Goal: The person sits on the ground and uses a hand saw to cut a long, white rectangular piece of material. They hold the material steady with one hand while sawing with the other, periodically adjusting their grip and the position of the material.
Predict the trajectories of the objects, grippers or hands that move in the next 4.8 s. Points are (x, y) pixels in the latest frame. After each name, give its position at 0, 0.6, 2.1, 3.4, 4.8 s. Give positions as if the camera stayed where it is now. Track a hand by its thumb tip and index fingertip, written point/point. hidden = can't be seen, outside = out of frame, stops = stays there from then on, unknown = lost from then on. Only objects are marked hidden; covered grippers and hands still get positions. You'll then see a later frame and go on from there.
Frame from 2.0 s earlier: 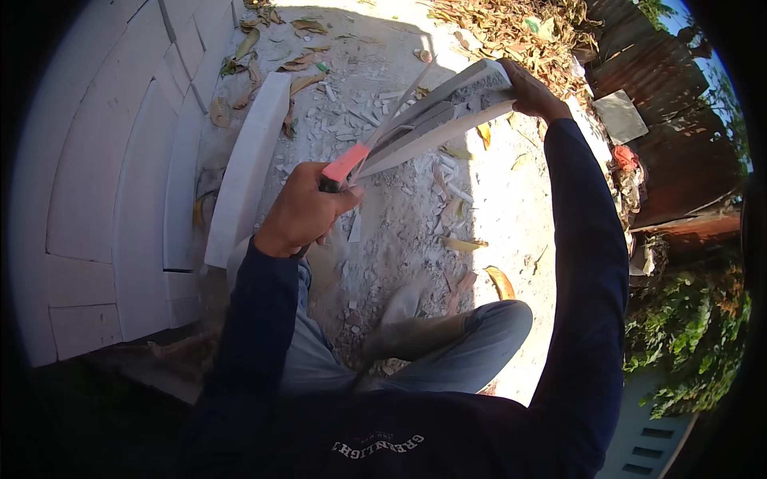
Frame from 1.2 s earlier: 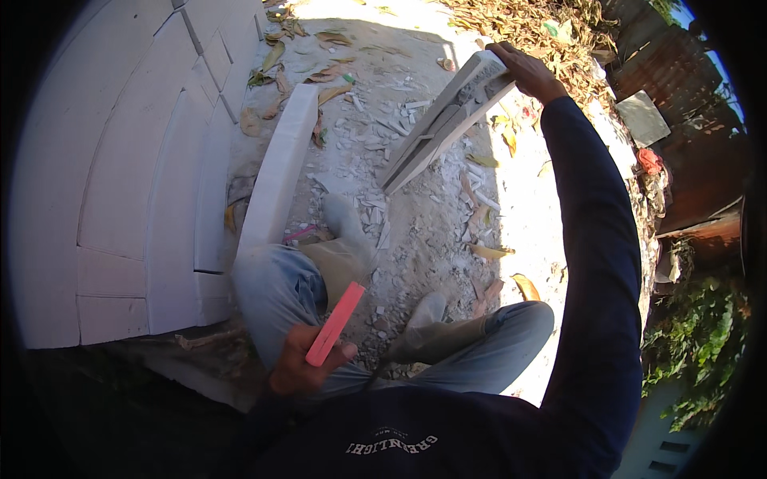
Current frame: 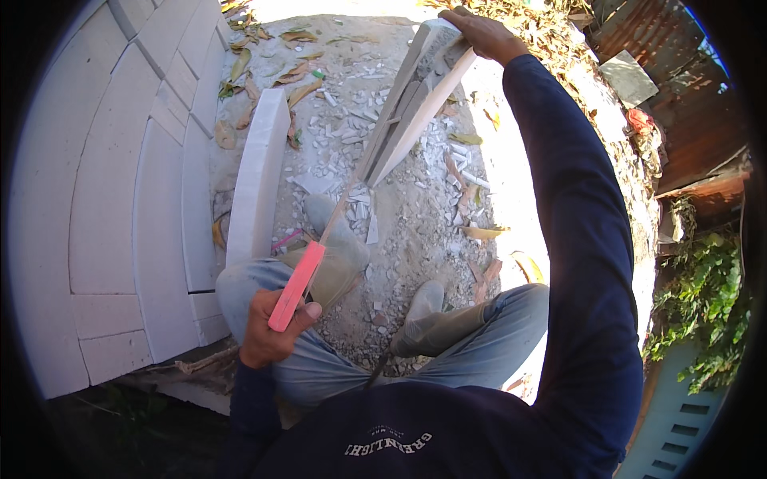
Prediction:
red-handled hand saw: (332, 224) (311, 181) (358, 250) (333, 232) (391, 250)
long white grooved block: (416, 99) (415, 98) (423, 100) (465, 177) (399, 193)
left hand: (316, 309)/(298, 323) (241, 269)/(232, 280) (366, 327)/(355, 340) (370, 262)/(368, 283) (399, 316)/(391, 326)
right hand: (474, 34)/(442, 14) (477, 36)/(444, 15) (491, 41)/(463, 23) (499, 233)/(533, 208) (392, 293)/(403, 272)

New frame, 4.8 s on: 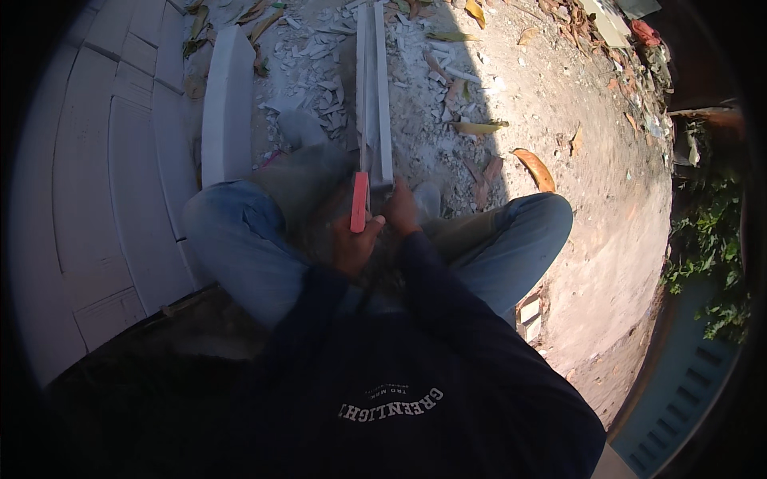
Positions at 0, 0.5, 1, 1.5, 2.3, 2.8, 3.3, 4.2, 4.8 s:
red-handled hand saw: (363, 146) (380, 161) (379, 157) (333, 126) (358, 93) (368, 86) (291, 44) (225, 48) (186, 77)
long white grooved block: (376, 93) (375, 93) (372, 81) (374, 92) (379, 78) (381, 79) (371, 85) (374, 87) (427, 94)
left hand: (381, 219)/(374, 232) (405, 226)/(399, 228) (400, 233)/(399, 231) (354, 196)/(345, 206) (373, 147)/(365, 156) (377, 133)/(374, 142) (296, 89)/(284, 103) (227, 77)/(221, 102) (199, 96)/(201, 119)
right hand: (384, 201)/(393, 177) (403, 155)/(401, 149) (393, 168)/(391, 154) (387, 163)/(396, 138) (380, 163)/(390, 148) (378, 163)/(390, 149) (377, 160)/(388, 146) (345, 87)/(391, 53) (423, 76)/(456, 43)

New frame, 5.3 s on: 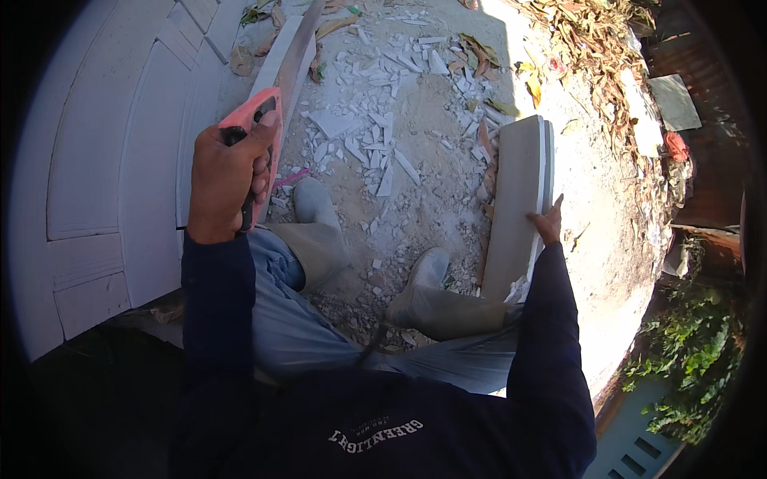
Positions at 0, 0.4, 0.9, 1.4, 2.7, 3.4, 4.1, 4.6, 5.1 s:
red-handled hand saw: (283, 80) (326, 91) (320, 108) (324, 105) (486, 190) (509, 159) (558, 163) (565, 167) (544, 175)
long white grooved block: (521, 208) (521, 207) (533, 225) (532, 225) (545, 220) stops
long white rectangular block: (276, 62) (276, 62) (276, 62) (276, 62) (276, 62) (270, 116) (281, 122) (357, 105) (424, 140)
left hand: (275, 116)/(267, 143) (296, 115)/(278, 157) (291, 128)/(274, 164) (294, 127)/(279, 165) (350, 216)/(345, 181) (246, 131)/(227, 116) (280, 122)/(256, 111) (355, 100)/(330, 93) (432, 144)/(407, 121)
right hand: (529, 214)/(561, 195) (525, 218)/(550, 218) (537, 236)/(559, 237) (530, 237)/(557, 237) (465, 217)/(467, 215) (494, 204)/(493, 196) (550, 210)/(555, 187) (552, 211)/(564, 189) (541, 214)/(553, 189)

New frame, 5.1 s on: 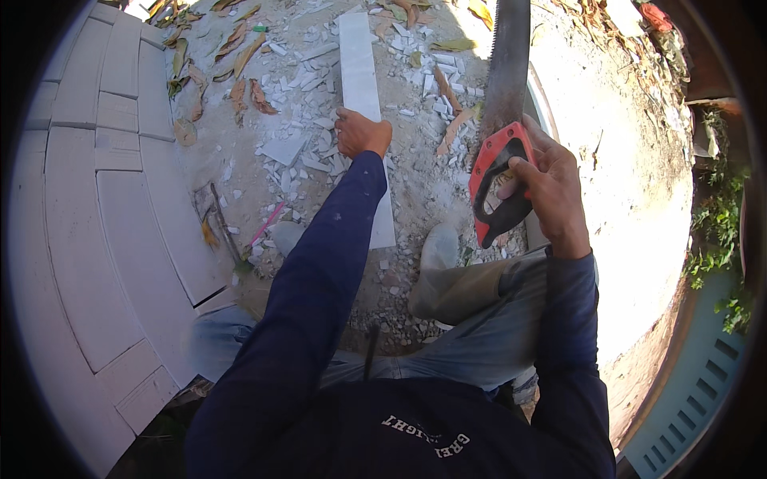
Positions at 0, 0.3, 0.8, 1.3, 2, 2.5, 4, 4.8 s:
red-handled hand saw: (503, 111) (495, 111) (402, 152) (366, 179) (353, 214) (356, 150) (345, 70) (350, 98)
left hand: (380, 126)/(344, 116) (396, 157)/(334, 136) (429, 269)/(397, 235) (399, 257)/(379, 235) (378, 269)/(374, 263) (385, 209)/(380, 205) (380, 124)/(366, 108) (389, 155)/(369, 137)
right hand: (516, 165)/(524, 123) (510, 168)/(507, 120) (407, 195)/(408, 189) (367, 235)/(373, 204) (394, 221)/(389, 234) (377, 200)/(386, 172) (333, 109)/(351, 97) (350, 147)/(355, 124)

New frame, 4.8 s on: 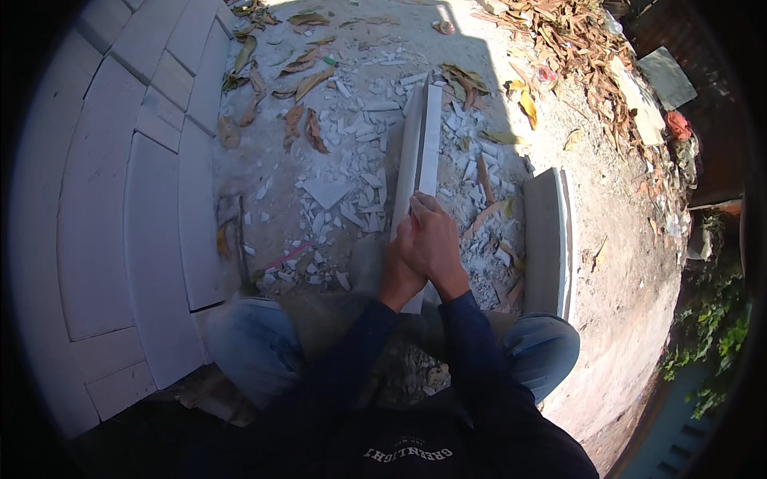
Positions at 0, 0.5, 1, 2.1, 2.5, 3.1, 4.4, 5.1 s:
red-handled hand saw: (419, 170) (422, 151) (425, 114) (430, 93) (419, 142) (420, 137) (419, 145) (420, 163)
left hand: (440, 233)/(425, 212) (443, 215)/(429, 196) (440, 166)/(427, 154) (450, 136)/(441, 131) (445, 199)/(431, 181) (446, 196)/(436, 183) (443, 206)/(435, 201) (442, 224)/(432, 215)
right hand: (408, 216)/(415, 195) (414, 194)/(419, 180) (417, 144)/(426, 144) (429, 108)/(437, 113) (415, 174)/(421, 170) (420, 171)/(421, 162) (419, 180)/(421, 172) (420, 201)/(419, 186)

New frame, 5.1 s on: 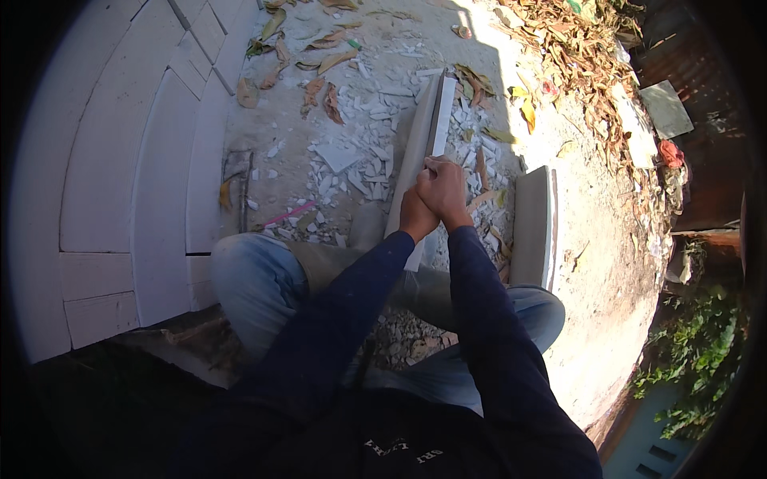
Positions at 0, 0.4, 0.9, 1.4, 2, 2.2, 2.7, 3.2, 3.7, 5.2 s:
red-handled hand saw: (431, 141) (436, 132) (427, 174) (412, 233) (418, 228) (426, 196) (436, 170) (424, 194) (430, 182) (418, 230)
left hand: (444, 198)/(435, 190) (443, 190)/(435, 180) (437, 236)/(424, 214) (422, 302)/(407, 272) (428, 288)/(419, 263) (434, 256)/(422, 236) (441, 231)/(433, 215) (435, 258)/(422, 235) (440, 244)/(429, 223) (436, 272)/(425, 252)
right hand: (429, 172)/(428, 160) (427, 163)/(429, 155) (420, 214)/(419, 199) (401, 283)/(403, 264) (412, 276)/(409, 256) (418, 235)/(416, 218) (427, 211)/(426, 197) (419, 239)/(417, 223) (424, 222)/(421, 207) (414, 260)/(416, 240)

